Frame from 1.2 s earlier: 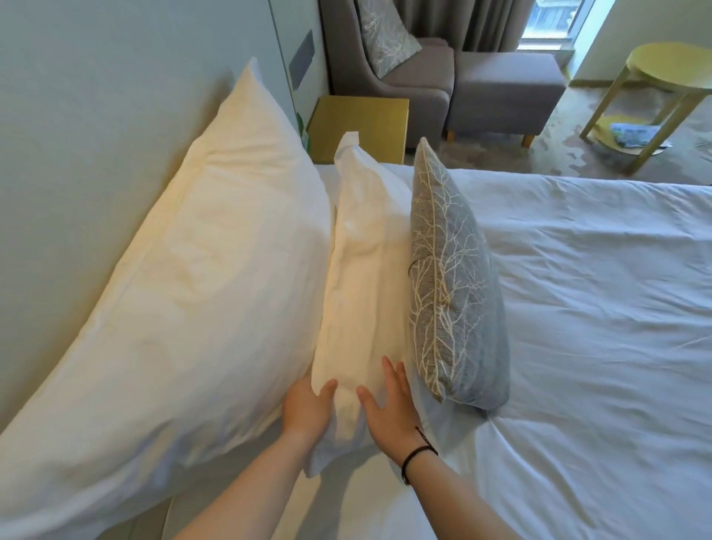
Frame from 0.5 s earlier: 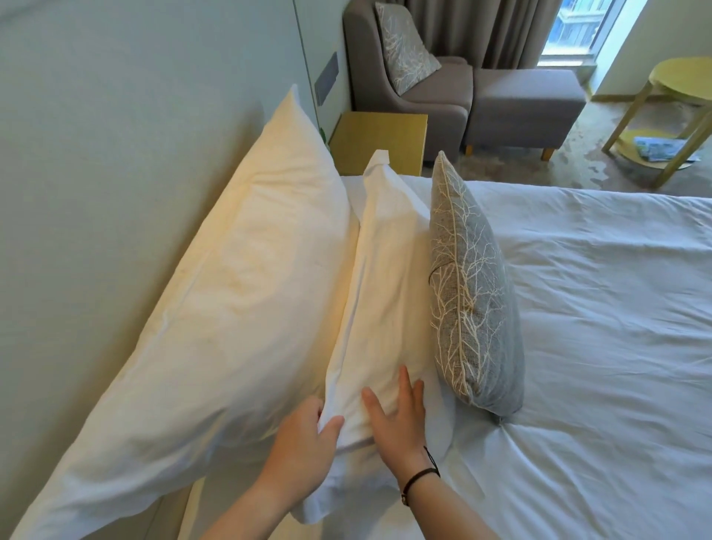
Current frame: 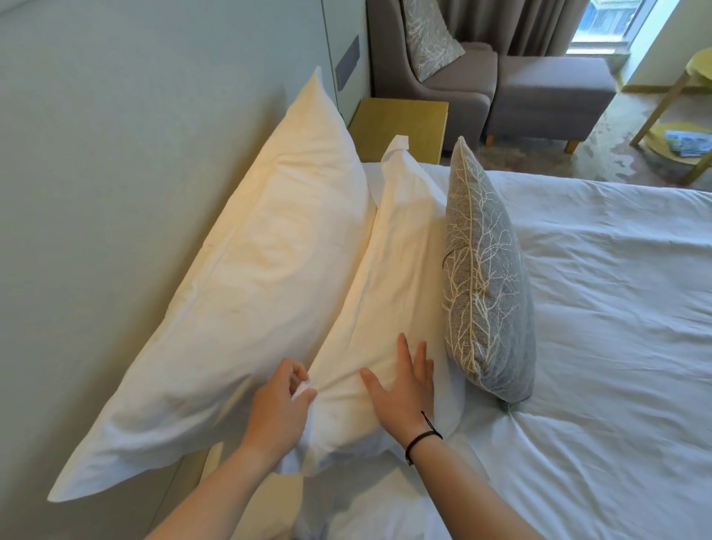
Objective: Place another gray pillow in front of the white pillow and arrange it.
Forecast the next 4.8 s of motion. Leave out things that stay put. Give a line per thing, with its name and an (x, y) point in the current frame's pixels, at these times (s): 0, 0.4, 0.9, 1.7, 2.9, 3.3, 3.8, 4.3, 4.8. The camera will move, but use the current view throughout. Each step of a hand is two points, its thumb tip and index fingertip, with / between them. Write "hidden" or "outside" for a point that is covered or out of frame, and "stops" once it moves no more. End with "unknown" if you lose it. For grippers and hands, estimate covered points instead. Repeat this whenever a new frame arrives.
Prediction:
small white pillow: (392, 312) (389, 310) (399, 305) (386, 286) (388, 276) (379, 255) (379, 255) (379, 255) (362, 298)
gray branch-patterned pillow: (487, 284) (487, 284) (477, 269) (471, 273) (469, 268) (469, 276) (450, 280) (434, 265) (446, 254)
left hand: (313, 389)/(304, 385) (300, 400)/(300, 405) (381, 265)/(376, 258) (386, 187)/(386, 180) (414, 205)/(397, 188) (487, 265)/(447, 255) (428, 270)/(402, 287) (420, 257)/(401, 279) (326, 412)/(308, 394)
right hand: (364, 368)/(402, 334) (348, 353)/(354, 325) (441, 277)/(486, 241) (443, 269)/(476, 233) (440, 275)/(469, 240) (485, 262)/(492, 252) (464, 273)/(475, 272) (445, 261)/(454, 271) (413, 273)/(460, 259)

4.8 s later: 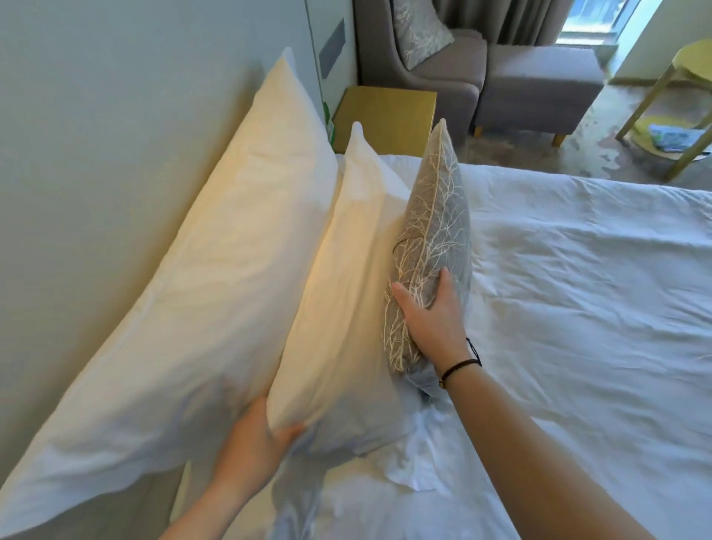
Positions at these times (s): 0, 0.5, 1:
small white pillow: (345, 301) (343, 324) (343, 334)
gray branch-patterned pillow: (431, 258) (431, 279) (443, 288)
left hand: (305, 426)/(288, 406) (271, 440)/(248, 464) (248, 461)/(241, 479)
right hand: (396, 282)/(445, 265) (390, 330)/(424, 276) (394, 315)/(434, 279)

